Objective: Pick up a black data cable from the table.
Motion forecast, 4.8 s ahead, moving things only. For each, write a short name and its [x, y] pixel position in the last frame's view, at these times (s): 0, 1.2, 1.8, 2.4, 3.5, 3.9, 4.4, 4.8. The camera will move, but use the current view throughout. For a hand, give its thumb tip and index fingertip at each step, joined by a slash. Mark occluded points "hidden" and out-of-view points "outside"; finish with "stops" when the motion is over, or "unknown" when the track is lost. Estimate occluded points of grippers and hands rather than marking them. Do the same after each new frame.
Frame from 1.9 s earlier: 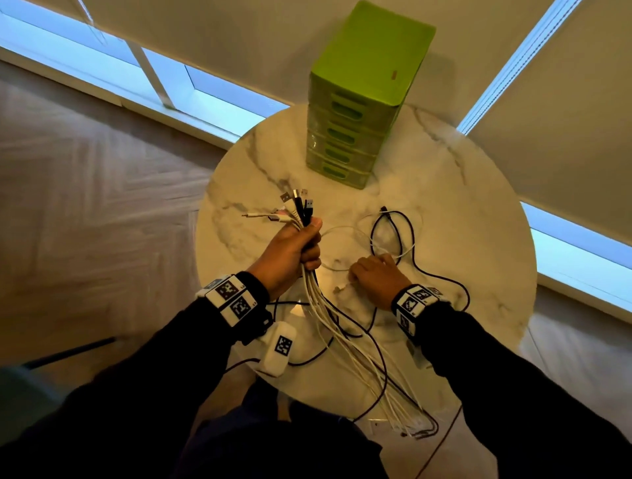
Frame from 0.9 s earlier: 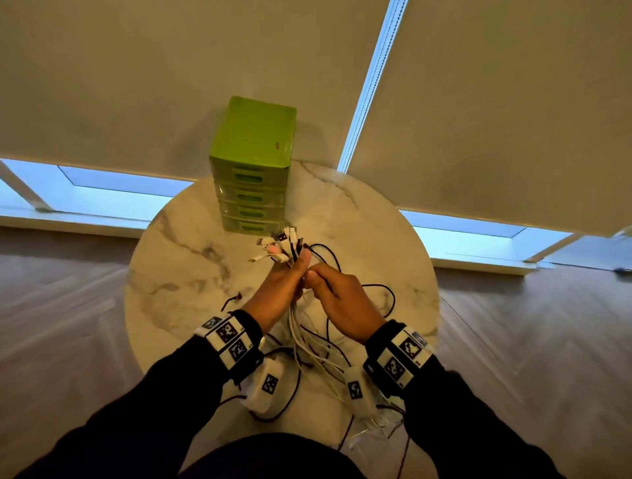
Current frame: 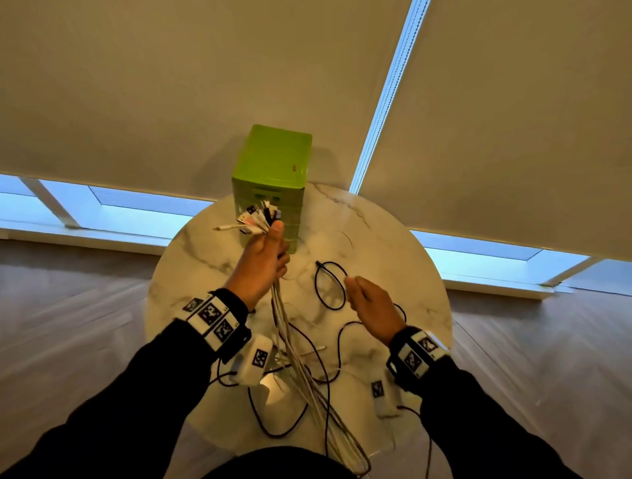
bundle of data cables: [278, 301] [282, 312] [315, 303] [448, 323] [449, 334] [491, 346] [512, 373] [563, 395]
white data cable: [334, 281] [300, 258] [338, 258] [512, 313] [452, 353] hidden hidden hidden
left hand: [280, 221]/[279, 243] [284, 219]/[285, 249] [329, 220]/[323, 239] [485, 251]/[488, 267] [470, 253]/[463, 269] [533, 291]/[533, 328] [567, 358]/[535, 357] [551, 436]/[557, 414]
right hand: [347, 279]/[351, 301] [352, 266]/[364, 287] [364, 281]/[366, 295] [522, 368]/[516, 377] [548, 369]/[539, 383] [481, 354]/[482, 320] [492, 348]/[499, 358] [601, 357]/[614, 373]

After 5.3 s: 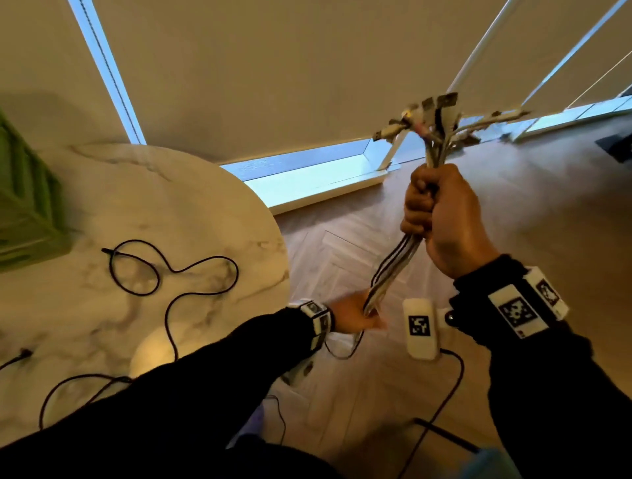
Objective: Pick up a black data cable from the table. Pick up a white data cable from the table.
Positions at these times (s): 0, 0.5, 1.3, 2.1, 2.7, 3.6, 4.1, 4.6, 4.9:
bundle of data cables: [400, 255] [281, 273] [29, 332] [21, 376] [20, 358] [56, 369] [41, 370] [60, 353] [44, 368]
black data cable: [183, 271] [183, 271] [183, 271] [143, 287] [45, 293] outside outside outside outside
left hand: [384, 327]/[379, 318] [265, 222]/[288, 225] outside outside outside [11, 316]/[6, 312] outside outside/[33, 269] outside/[26, 277]
right hand: [420, 180]/[431, 191] [252, 248]/[243, 260] [50, 366]/[74, 356] [145, 284]/[139, 277] [8, 327]/outside outside outside outside/[11, 276] outside

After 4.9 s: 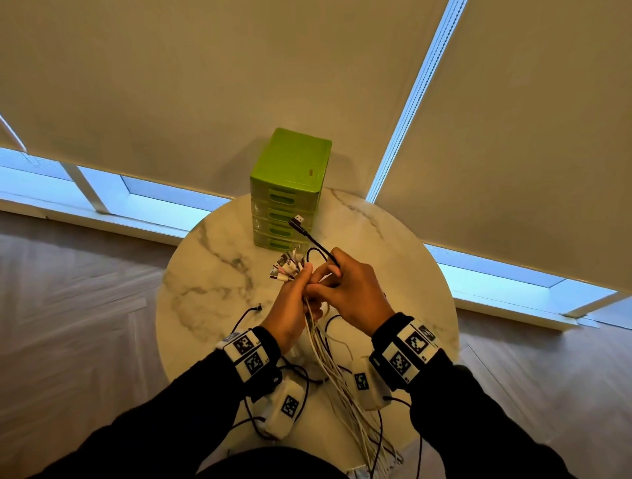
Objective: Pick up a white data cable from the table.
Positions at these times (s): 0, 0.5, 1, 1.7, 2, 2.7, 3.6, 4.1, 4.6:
bundle of data cables: [315, 336] [305, 320] [308, 322] [271, 306] [279, 313] [291, 309] [299, 313] [259, 284] [291, 312]
black data cable: [334, 267] [328, 296] [321, 279] [329, 333] [346, 280] [315, 290] [328, 285] [295, 302] [322, 283]
left hand: [310, 264]/[336, 274] [287, 245]/[295, 273] [284, 234]/[295, 264] [241, 207]/[251, 235] [273, 224]/[271, 246] [278, 223]/[288, 245] [313, 228]/[309, 268] [238, 204]/[246, 219] [304, 232]/[299, 256]
right hand: [308, 286]/[329, 276] [309, 310]/[328, 310] [306, 285]/[317, 295] [329, 335]/[343, 365] [351, 287]/[359, 311] [319, 294]/[321, 315] [316, 258]/[315, 270] [318, 329]/[332, 350] [331, 230]/[330, 251]

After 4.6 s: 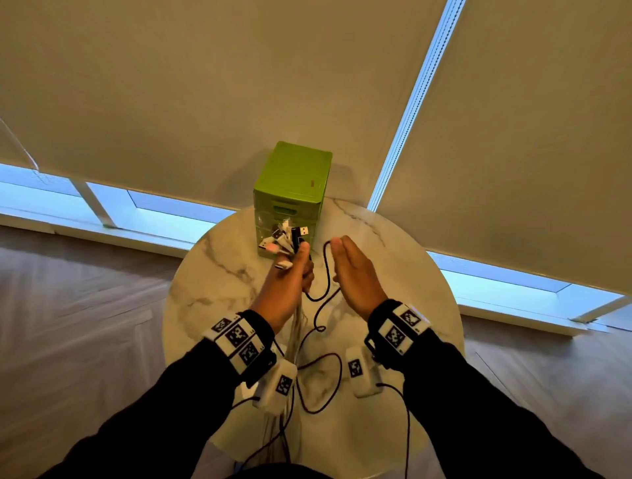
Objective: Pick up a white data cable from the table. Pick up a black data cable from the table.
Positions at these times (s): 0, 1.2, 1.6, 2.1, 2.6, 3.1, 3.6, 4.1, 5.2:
bundle of data cables: [295, 321] [282, 315] [282, 308] [254, 294] [308, 327] [357, 334] [436, 363] [514, 385] [516, 378]
black data cable: [325, 291] [322, 266] [306, 260] [308, 279] [351, 254] [400, 316] [502, 338] [531, 378] [541, 362]
left hand: [306, 242]/[302, 265] [295, 232]/[298, 243] [303, 240]/[300, 253] [245, 216]/[249, 227] [340, 245]/[341, 264] [402, 273]/[391, 284] [499, 304]/[480, 313] [558, 330]/[554, 343] [558, 312]/[557, 319]
right hand: [333, 239]/[332, 260] [331, 255]/[338, 273] [300, 270]/[301, 283] [360, 317]/[368, 334] [361, 253]/[362, 268] [399, 289]/[397, 299] [533, 368]/[526, 390] [547, 456]/[539, 427] [504, 427]/[498, 432]

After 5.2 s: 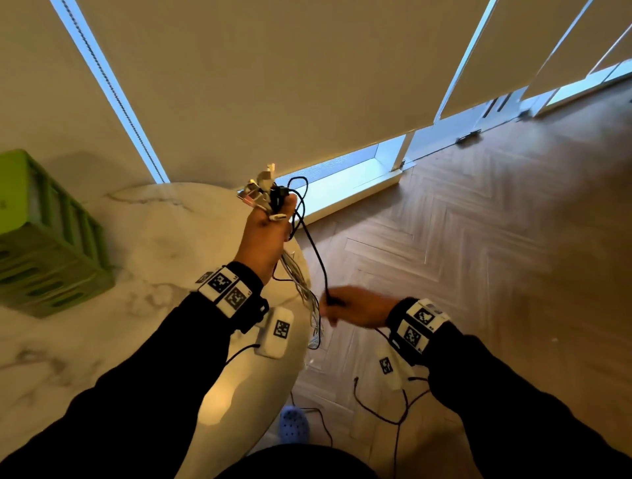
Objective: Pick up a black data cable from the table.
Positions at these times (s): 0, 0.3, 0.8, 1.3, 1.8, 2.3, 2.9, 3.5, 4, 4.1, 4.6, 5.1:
bundle of data cables: [294, 272] [248, 256] [257, 288] [216, 287] [204, 296] [211, 301] [241, 308] [285, 289] [314, 294] [309, 287] [298, 278] [268, 267]
black data cable: [311, 242] [284, 239] [286, 258] [248, 242] [238, 240] [244, 253] [268, 270] [321, 266] [342, 250] [335, 250] [316, 249] [283, 229]
left hand: [292, 196]/[294, 203] [222, 174]/[231, 184] [270, 218]/[271, 243] [215, 212]/[214, 213] [198, 222]/[195, 221] [211, 232]/[207, 231] [261, 236]/[261, 241] [287, 212]/[297, 221] [323, 219]/[331, 224] [316, 212]/[324, 221] [295, 199]/[307, 216] [245, 188]/[250, 208]
right hand: [320, 308]/[321, 314] [369, 291]/[376, 309] [276, 209]/[282, 232] [277, 270]/[297, 291] [286, 253]/[301, 277] [295, 275]/[315, 300] [285, 246]/[274, 221] [406, 277]/[395, 268] [322, 273]/[316, 268] [338, 262]/[330, 261] [328, 281]/[321, 250] [318, 225]/[318, 238]

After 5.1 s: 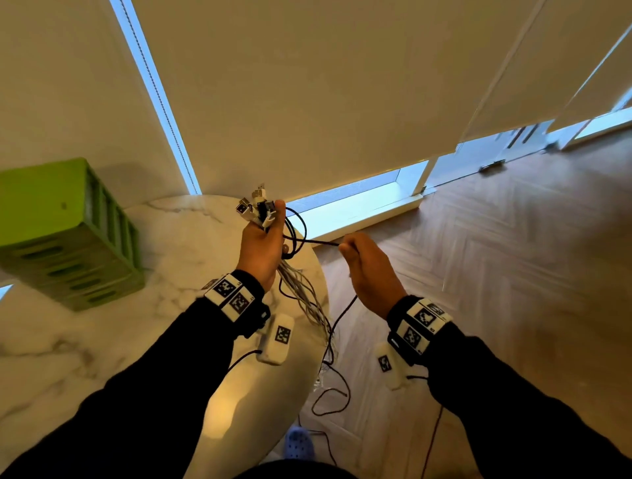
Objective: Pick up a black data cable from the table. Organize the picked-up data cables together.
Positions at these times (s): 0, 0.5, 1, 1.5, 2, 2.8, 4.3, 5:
bundle of data cables: [293, 278] [281, 286] [268, 287] [267, 292] [264, 292] [265, 293] [271, 282] [261, 277]
black data cable: [311, 243] [289, 258] [280, 248] [275, 262] [274, 264] [273, 265] hidden hidden
left hand: [279, 204]/[282, 222] [269, 210]/[265, 230] [246, 209]/[251, 234] [253, 215]/[253, 231] [250, 211]/[250, 235] [251, 214]/[249, 244] [281, 239]/[278, 233] [268, 222]/[231, 196]
right hand: [344, 242]/[343, 254] [328, 286]/[323, 268] [302, 250]/[304, 258] [315, 281]/[311, 265] [275, 278]/[277, 281] [269, 276]/[277, 278] [262, 278]/[262, 297] [250, 278]/[255, 280]

